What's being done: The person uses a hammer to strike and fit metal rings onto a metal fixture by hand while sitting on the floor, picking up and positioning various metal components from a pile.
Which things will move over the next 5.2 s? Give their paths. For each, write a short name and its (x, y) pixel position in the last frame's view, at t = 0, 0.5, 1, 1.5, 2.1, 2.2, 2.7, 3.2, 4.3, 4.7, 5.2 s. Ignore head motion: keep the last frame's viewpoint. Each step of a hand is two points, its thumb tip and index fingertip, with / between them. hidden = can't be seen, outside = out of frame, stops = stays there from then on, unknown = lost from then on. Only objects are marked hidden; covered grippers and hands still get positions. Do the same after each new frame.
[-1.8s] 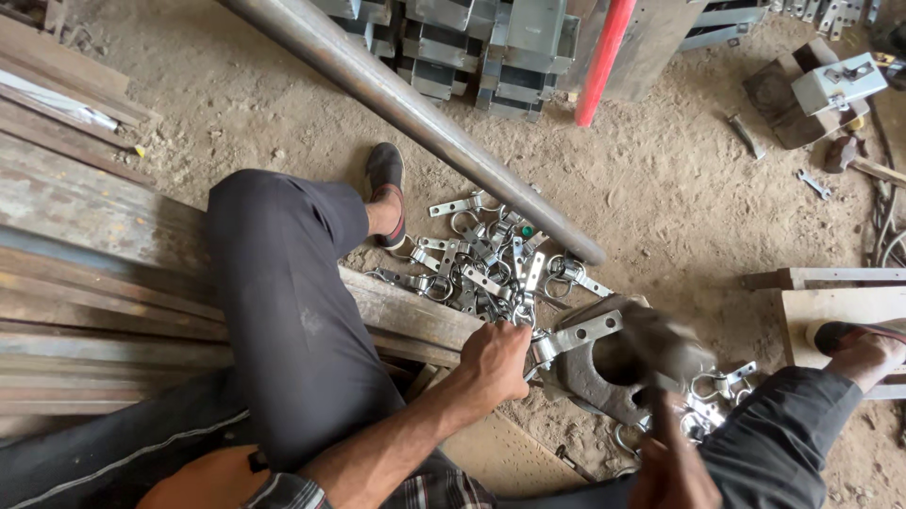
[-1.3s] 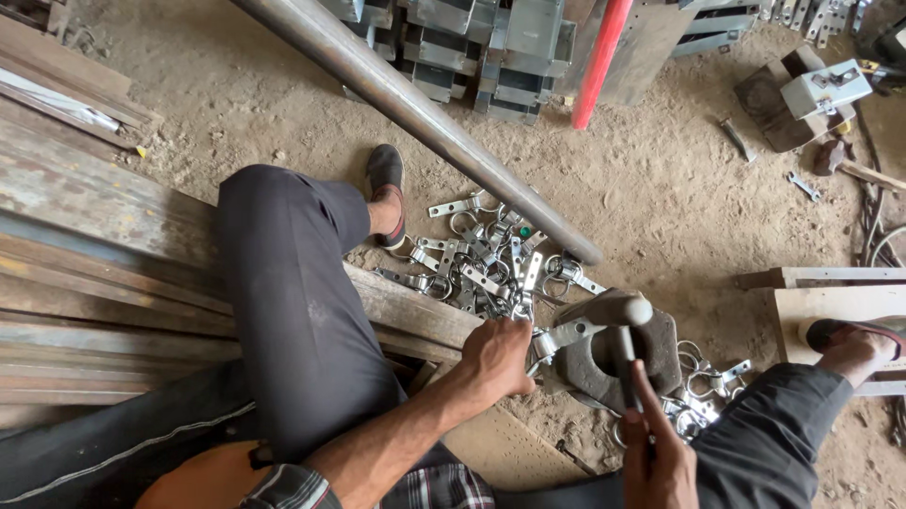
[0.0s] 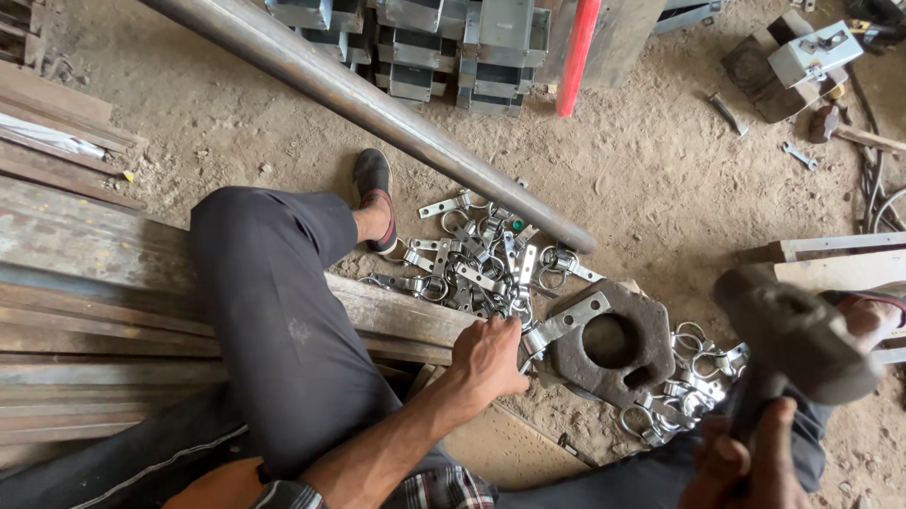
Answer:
short-handled steel hammer: (769, 370) (678, 342) (666, 353) (667, 352) (671, 353) (670, 352) (668, 352) (699, 341) (610, 345) stops
shiny two-hole strap with ring: (559, 325) (569, 318) (564, 313) (564, 308) (560, 306) (564, 309) (564, 309) (557, 310) (555, 324) stops
left hand: (514, 381)/(509, 324) (521, 380)/(514, 304) (515, 348)/(528, 303) (537, 357)/(533, 313) (538, 346)/(534, 310) (540, 347)/(536, 311) (531, 363)/(527, 296) (527, 357)/(522, 294) (531, 365)/(526, 306) (530, 365)/(514, 294) (517, 376)/(510, 304)
right hand: (723, 423)/(762, 381) (669, 408)/(693, 363) (661, 416)/(686, 367) (660, 416)/(686, 370) (662, 416)/(688, 370) (663, 415)/(688, 369) (661, 417)/(686, 370) (686, 409)/(712, 375) (612, 404)/(626, 357) stops

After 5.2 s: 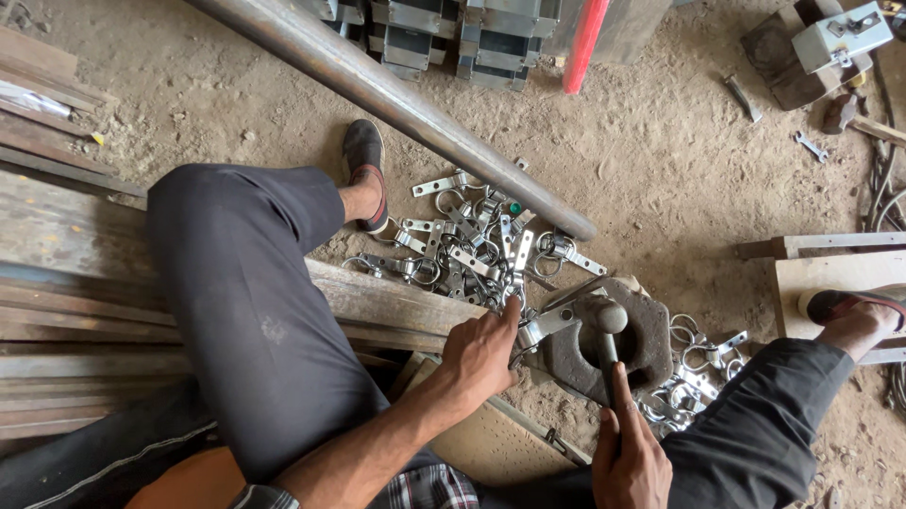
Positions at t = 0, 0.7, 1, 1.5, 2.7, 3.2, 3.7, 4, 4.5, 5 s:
short-handled steel hammer: (609, 348) (609, 348) (608, 349) (612, 345) (618, 324) (583, 329) (602, 320) (610, 350) (592, 338) (594, 339)
shiny two-hole strap with ring: (548, 322) (546, 323) (546, 324) (553, 320) (539, 311) (535, 312) (534, 305) (529, 310) stops
left hand: (508, 374)/(503, 299) (509, 375)/(502, 296) (503, 372)/(500, 303) (526, 376)/(516, 298) (507, 361)/(504, 285) (504, 363)/(502, 288) (503, 352)/(500, 290) (499, 357)/(501, 288) (493, 360)/(491, 282) (488, 359)/(490, 282)
right hand: (605, 413)/(625, 364) (606, 411)/(625, 363) (607, 413)/(625, 364) (608, 408)/(625, 360) (616, 394)/(635, 342) (600, 412)/(609, 346) (604, 392)/(622, 340) (610, 427)/(634, 373) (602, 418)/(614, 362) (598, 418)/(614, 362)

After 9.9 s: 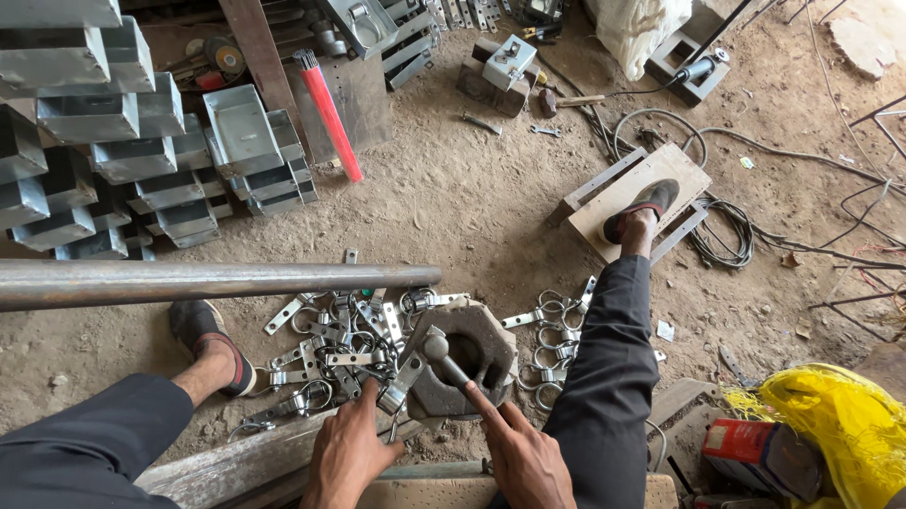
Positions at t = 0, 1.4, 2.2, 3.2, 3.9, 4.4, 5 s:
short-handled steel hammer: (452, 369) (466, 366) (465, 359) (462, 351) (460, 367) (504, 345) (557, 302)
shiny two-hole strap with ring: (402, 380) (406, 384) (424, 370) (426, 370) (425, 381) (368, 343) hidden
left hand: (398, 446)/(367, 385) (400, 451)/(368, 384) (426, 442)/(385, 375) (424, 444)/(391, 385) (426, 446)/(392, 380) (392, 407)/(366, 388) (372, 323)/(389, 324)
right hand: (488, 427)/(474, 377) (497, 423)/(487, 379) (490, 416)/(483, 368) (493, 405)/(483, 356) (501, 423)/(480, 375) (510, 404)/(518, 367) (515, 323)/(533, 335)

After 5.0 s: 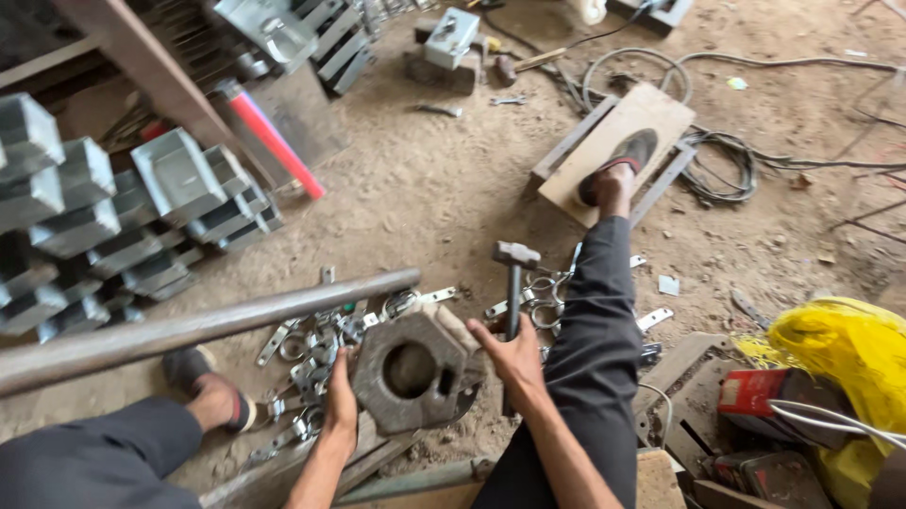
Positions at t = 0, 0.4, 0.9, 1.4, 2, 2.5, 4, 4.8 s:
short-handled steel hammer: (514, 294) (502, 292) (485, 303) (499, 303) (499, 309) (488, 311) (442, 440) (487, 392)
large dark hexagonal nut anvil: (412, 370) (414, 370) (422, 375) (433, 370) (428, 372) (426, 373) (452, 379) (452, 379)
left hand: (340, 352)/(364, 346) (349, 363)/(377, 360) (352, 377)/(374, 363) (370, 366)/(395, 350) (368, 363)/(396, 353) (363, 365)/(389, 358) (321, 303)/(316, 276) (439, 412)/(446, 346)
right hand: (471, 326)/(498, 332) (463, 345)/(485, 322) (456, 343)/(474, 341) (468, 344)/(482, 336) (472, 347)/(485, 343) (465, 346)/(478, 343) (367, 473)/(350, 454) (703, 314)/(686, 309)

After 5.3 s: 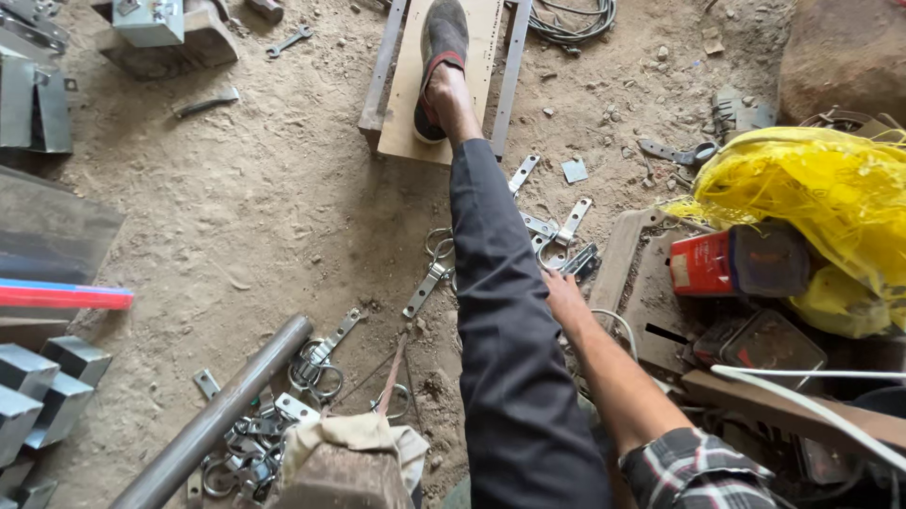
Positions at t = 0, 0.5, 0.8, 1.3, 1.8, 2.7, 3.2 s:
shiny two-hole strap with ring: hidden (540, 202) (355, 387) outside outside outside outside
right hand: (529, 289)/(530, 273) (545, 213)/(544, 215) (408, 462)/(400, 442) outside outside outside outside

